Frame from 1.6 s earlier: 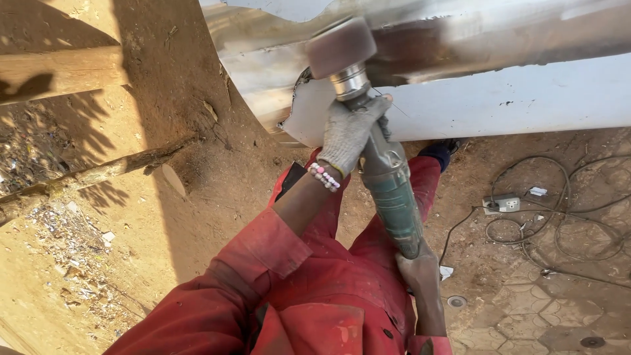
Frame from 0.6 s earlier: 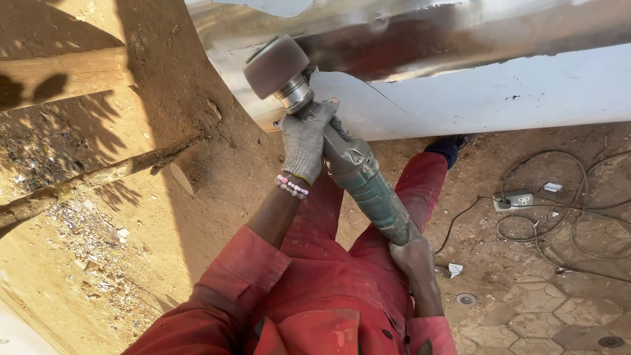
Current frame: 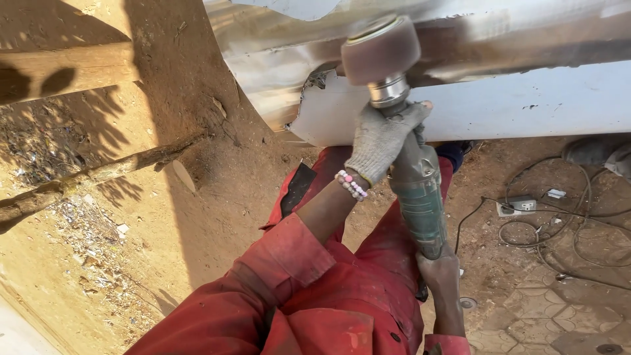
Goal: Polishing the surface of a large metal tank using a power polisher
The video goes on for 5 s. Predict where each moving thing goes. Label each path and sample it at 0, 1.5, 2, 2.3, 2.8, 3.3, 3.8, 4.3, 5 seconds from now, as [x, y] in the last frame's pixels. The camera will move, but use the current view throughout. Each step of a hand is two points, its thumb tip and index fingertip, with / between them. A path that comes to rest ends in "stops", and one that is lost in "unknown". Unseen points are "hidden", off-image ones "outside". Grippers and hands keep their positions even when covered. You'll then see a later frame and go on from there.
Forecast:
green power polisher with abrasive drum: [409, 160] [405, 162] [351, 166] [348, 174] [343, 176] [341, 175] [337, 176] stops
left hand: [429, 107]/[421, 114] [413, 104]/[409, 112] [340, 112]/[332, 125] [332, 118]/[324, 127] [325, 123]/[321, 143] [323, 123]/[319, 129] [316, 126]/[310, 140] [314, 128]/[307, 137] [314, 130]/[310, 151]
right hand: [420, 252]/[430, 246] [474, 272]/[514, 248] outside [473, 256]/[487, 242] [480, 254]/[487, 244] [467, 246]/[474, 231] [495, 229]/[504, 215] [484, 224]/[491, 209] [477, 222]/[483, 208]

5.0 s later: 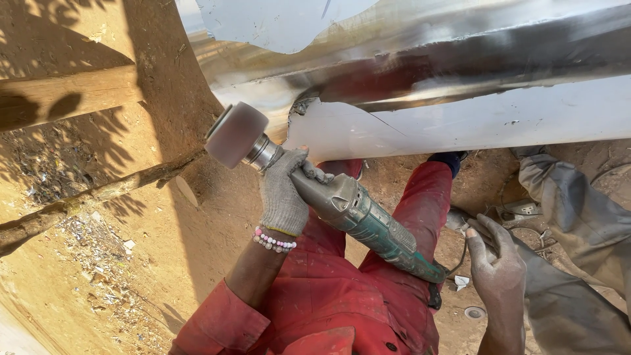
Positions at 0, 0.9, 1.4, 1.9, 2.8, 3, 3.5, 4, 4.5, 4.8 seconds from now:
green power polisher with abrasive drum: [331, 196] [333, 199] [333, 200] [333, 200] [334, 200] [334, 199] [336, 199] [335, 193] [341, 191] [346, 191]
left hand: [306, 149]/[303, 169] [310, 152]/[305, 170] [310, 153]/[304, 169] [310, 152]/[306, 170] [311, 152]/[308, 173] [312, 151]/[308, 171] [313, 152]/[310, 164] [312, 143]/[309, 165] [319, 138]/[315, 149] [327, 140]/[316, 152]
right hand: [471, 232]/[477, 217] [468, 233]/[476, 218] [469, 233]/[475, 219] [467, 234]/[473, 219] [466, 233]/[473, 218] [465, 232]/[472, 217] [463, 233]/[470, 219] [430, 269]/[437, 238] [417, 268]/[431, 244] [419, 266]/[433, 247]

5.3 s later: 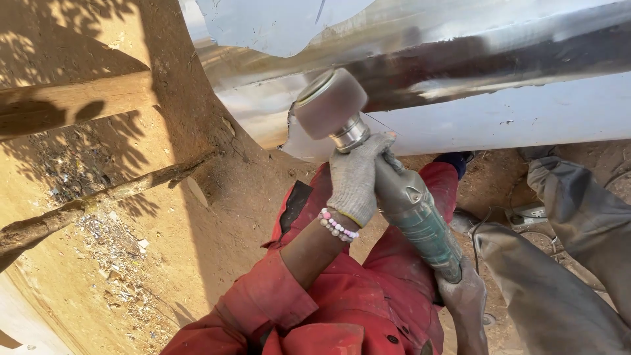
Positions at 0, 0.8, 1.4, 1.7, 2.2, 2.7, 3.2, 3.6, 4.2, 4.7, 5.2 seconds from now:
green power polisher with abrasive drum: [393, 185] [408, 178] [441, 177] [392, 175] [444, 175] [316, 169] [386, 172] [355, 172] [320, 170] [314, 172] [356, 177]
left hand: [393, 133]/[383, 150] [419, 120]/[410, 127] [461, 120]/[448, 128] [395, 115]/[390, 124] [465, 116]/[451, 122] [285, 118]/[282, 130] [376, 119]/[364, 120] [335, 115]/[325, 123] [291, 115]/[285, 124] [281, 117]/[269, 117] [339, 114]/[330, 120]
right hand: [437, 268]/[453, 263] [433, 256]/[445, 247] [446, 254]/[462, 241] [430, 248]/[442, 235] [452, 255]/[463, 244] [394, 231]/[402, 214] [432, 261]/[445, 253] [416, 261]/[427, 242] [398, 251]/[409, 236] [395, 257]/[401, 239] [415, 278]/[425, 264]

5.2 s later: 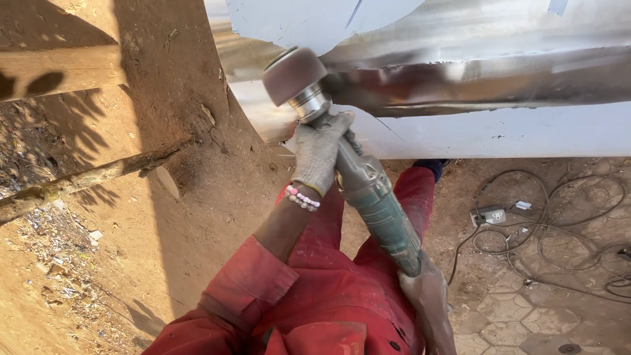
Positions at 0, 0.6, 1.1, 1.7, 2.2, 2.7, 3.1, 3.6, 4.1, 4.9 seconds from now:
green power polisher with abrasive drum: [356, 175] [395, 174] [396, 173] [479, 171] [543, 170] [531, 168] [389, 162] [312, 155] [351, 168] [305, 160]
left hand: [352, 113]/[341, 118] [413, 117]/[401, 117] [412, 110]/[403, 116] [540, 109]/[522, 114] outside/[614, 110] [624, 111]/[604, 114] [400, 108]/[386, 113] [287, 108]/[274, 112] [340, 122]/[332, 127] [278, 105]/[263, 108]
right hand: [402, 271]/[410, 259] [411, 274]/[423, 263] [420, 270]/[427, 264] [463, 277]/[470, 273] [501, 276]/[503, 276] [489, 266]/[493, 260] [429, 249]/[436, 224] [387, 224]/[390, 207] [410, 246]/[419, 230] [378, 235]/[385, 220]

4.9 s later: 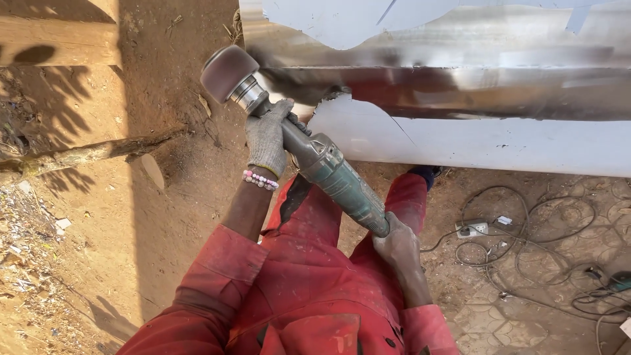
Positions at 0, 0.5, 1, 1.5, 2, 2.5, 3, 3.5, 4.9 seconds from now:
green power polisher with abrasive drum: [310, 154] [353, 171] [485, 176] [522, 172] [564, 177] [528, 171] outside [589, 182] [602, 184]
left hand: [292, 95]/[275, 97] [349, 119]/[336, 120] [548, 118]/[534, 135] [608, 120]/[593, 129] outside [627, 120]/[616, 130] outside outside outside
right hand: [374, 235]/[380, 221] [406, 261]/[410, 246] [470, 273]/[478, 269] [498, 273]/[508, 256] [512, 274]/[517, 266] [493, 268]/[496, 253] [545, 275]/[548, 272] [523, 272]/[525, 263] [539, 276]/[546, 269]

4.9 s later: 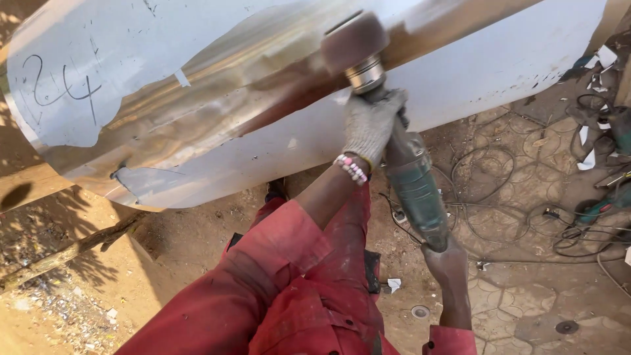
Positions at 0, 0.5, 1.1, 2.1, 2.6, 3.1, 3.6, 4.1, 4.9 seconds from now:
green power polisher with abrasive drum: [401, 150] [573, 91] [571, 87] [338, 162] [270, 181] [310, 166] [237, 195] [190, 211] [314, 178]
left hand: [409, 92]/[402, 96] outside outside/[613, 14] [310, 125]/[310, 130] [232, 151]/[234, 154] [273, 141]/[272, 141] [193, 170]/[194, 173] [137, 187]/[139, 195] [291, 141]/[290, 146]
right hand: [420, 246]/[433, 236] [505, 208]/[514, 206] [511, 208]/[518, 208] [382, 244]/[391, 236] [331, 243]/[338, 234] [354, 244]/[359, 239] [302, 247]/[308, 238] [279, 247]/[283, 233] [364, 251]/[372, 243]

